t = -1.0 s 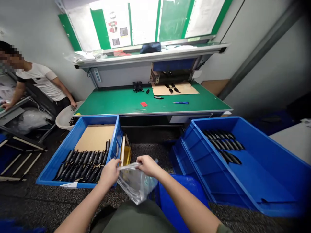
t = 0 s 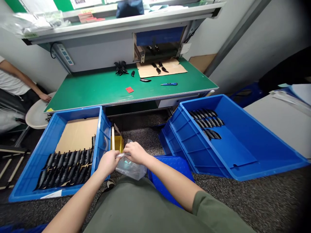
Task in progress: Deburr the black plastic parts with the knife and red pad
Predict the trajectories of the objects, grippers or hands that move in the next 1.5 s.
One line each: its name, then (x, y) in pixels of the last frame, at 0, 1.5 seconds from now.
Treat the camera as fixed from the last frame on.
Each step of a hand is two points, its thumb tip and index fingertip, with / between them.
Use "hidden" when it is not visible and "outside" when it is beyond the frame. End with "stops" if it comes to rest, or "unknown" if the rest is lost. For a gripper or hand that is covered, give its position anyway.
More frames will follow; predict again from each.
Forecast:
clear plastic bag: (131, 166) (133, 175)
left hand: (121, 156)/(120, 158) (126, 169)/(124, 172)
right hand: (126, 157)/(125, 153) (125, 171)/(126, 171)

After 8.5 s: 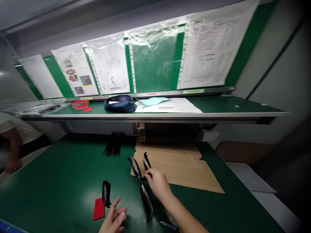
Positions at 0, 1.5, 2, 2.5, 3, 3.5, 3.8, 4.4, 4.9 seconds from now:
blue utility knife: (170, 226) (170, 226) (170, 226) (170, 226) (170, 226) (170, 226) (167, 226) (131, 204) (134, 200)
pair of curved black plastic parts: (106, 193) (106, 193) (106, 193) (106, 193) (107, 196) (108, 184) (105, 189) (116, 196) (114, 198)
black plastic parts on a sprue: (142, 179) (81, 173) (100, 147) (104, 146) stops
left hand: (121, 206)/(120, 201) (72, 178)/(73, 170) (98, 148)/(97, 144) (90, 151)/(90, 147) (95, 190)/(108, 190) (103, 187)/(110, 178) (98, 183)/(106, 178) (113, 190)/(118, 182) (113, 195)/(115, 183)
right hand: (147, 173)/(145, 175) (122, 210)/(124, 209) (123, 210)/(125, 210) (125, 209)/(126, 210) (127, 215)/(126, 213) (137, 220)/(136, 215) (161, 222)/(162, 216) (122, 198)/(124, 202) (128, 196)/(128, 191)

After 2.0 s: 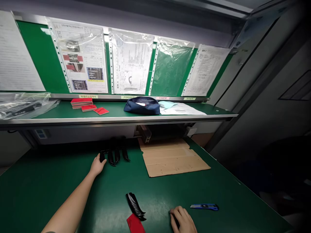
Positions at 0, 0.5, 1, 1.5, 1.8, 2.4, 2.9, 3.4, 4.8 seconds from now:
blue utility knife: (205, 206) (205, 206) (205, 206) (205, 206) (203, 209) (188, 203) (193, 198) (205, 202) (205, 215)
pair of curved black plastic parts: (136, 206) (136, 206) (138, 210) (137, 196) (149, 202) (167, 203) (166, 206) (177, 217) (171, 212)
left hand: (106, 158)/(101, 153) (103, 164)/(98, 159) (131, 209)/(145, 202) (145, 200)/(144, 188) (154, 197)/(155, 189) (178, 197)/(171, 188) (183, 201)/(169, 190) (202, 214)/(182, 199) (192, 206)/(181, 197)
right hand: (171, 214)/(170, 213) (171, 213)/(171, 213) (178, 216)/(175, 215) (188, 216)/(184, 212) (204, 207)/(201, 202) (187, 201)/(188, 204) (196, 197)/(188, 192) (220, 220)/(194, 206) outside/(192, 220)

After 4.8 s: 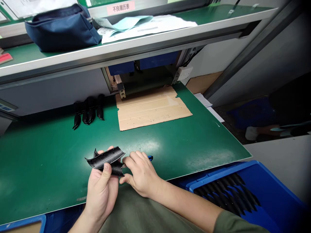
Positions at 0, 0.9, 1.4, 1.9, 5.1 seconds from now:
blue utility knife: (141, 160) (126, 168) (126, 165) (153, 201) (127, 135)
pair of curved black plastic parts: (106, 161) (104, 161) (95, 156) (144, 187) hidden
left hand: (107, 160)/(105, 152) (103, 163)/(100, 152) (94, 157)/(94, 148) (141, 175)/(146, 175) unknown
right hand: (121, 184)/(124, 165) (122, 180)/(121, 169) (117, 171)/(120, 173) (143, 205)/(150, 203) (117, 138)/(121, 135)

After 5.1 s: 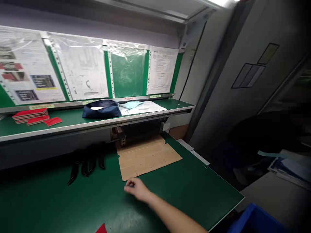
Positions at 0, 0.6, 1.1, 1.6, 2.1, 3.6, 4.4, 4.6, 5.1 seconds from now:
blue utility knife: (132, 185) (153, 168) (167, 156) (162, 193) (154, 189) stops
red sanding pad: (102, 229) (102, 229) (102, 229) (102, 229) outside (161, 194) (161, 201) (162, 201) (163, 176)
black plastic parts on a sprue: hidden hidden (164, 133) (135, 186) outside (177, 179) (167, 175) (167, 174) (168, 171)
right hand: (125, 188)/(128, 184) (142, 128)/(144, 128) (162, 152)/(160, 154) (153, 196)/(150, 186) outside (165, 201)/(157, 195) (161, 202)/(155, 197) (162, 201)/(156, 196) (162, 177)/(158, 176)

